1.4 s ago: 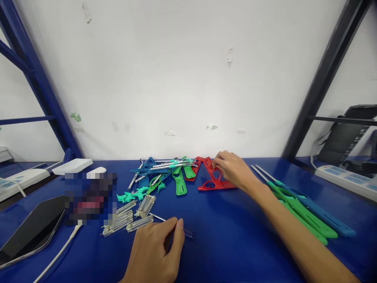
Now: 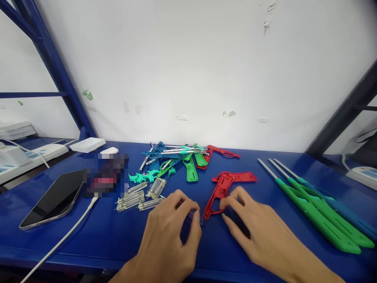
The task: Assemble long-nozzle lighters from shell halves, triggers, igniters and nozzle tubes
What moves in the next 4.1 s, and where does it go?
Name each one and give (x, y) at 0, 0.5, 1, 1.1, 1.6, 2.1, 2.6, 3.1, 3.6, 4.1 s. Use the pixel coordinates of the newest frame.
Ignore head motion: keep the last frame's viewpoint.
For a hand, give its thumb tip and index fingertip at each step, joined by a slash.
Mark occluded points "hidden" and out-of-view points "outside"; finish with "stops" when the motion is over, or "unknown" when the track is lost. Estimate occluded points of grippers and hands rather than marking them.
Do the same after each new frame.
red lighter shell half: (218, 197) (227, 203) (239, 213) stops
small screwdriver with blue and red handle: (193, 215) (181, 205) (182, 215) (182, 215) (193, 207) stops
clear lighter fuel tank: (150, 204) (150, 204) (150, 204) (150, 204) (154, 206) (181, 231) (182, 234) (182, 236) (182, 237) (185, 227)
left hand: (194, 211)/(200, 217) (190, 223)/(195, 218) (139, 206)/(144, 201) (140, 206)/(143, 203) (145, 209)/(147, 208) (173, 237)/(178, 230) (176, 245)/(181, 231) (175, 242)/(180, 230) (176, 244)/(181, 234) (166, 228)/(169, 212)

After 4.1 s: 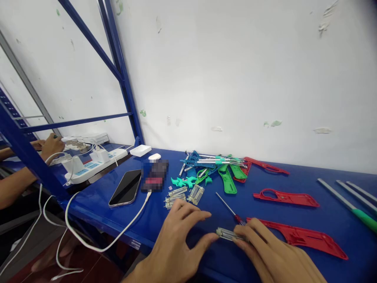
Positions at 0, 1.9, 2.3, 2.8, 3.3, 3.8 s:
clear lighter fuel tank: (199, 196) (211, 198) (211, 196) (213, 198) (213, 198) (210, 201)
left hand: (212, 231)/(213, 216) (208, 204)/(213, 197) (204, 197)/(208, 199) (203, 197)/(203, 201) (208, 183)/(208, 188) (209, 199)/(207, 202)
right hand: (250, 241)/(234, 232) (255, 175)/(263, 177) (270, 168)/(273, 162) (273, 169)/(272, 161) (269, 163)/(269, 152) (267, 162)/(267, 150)

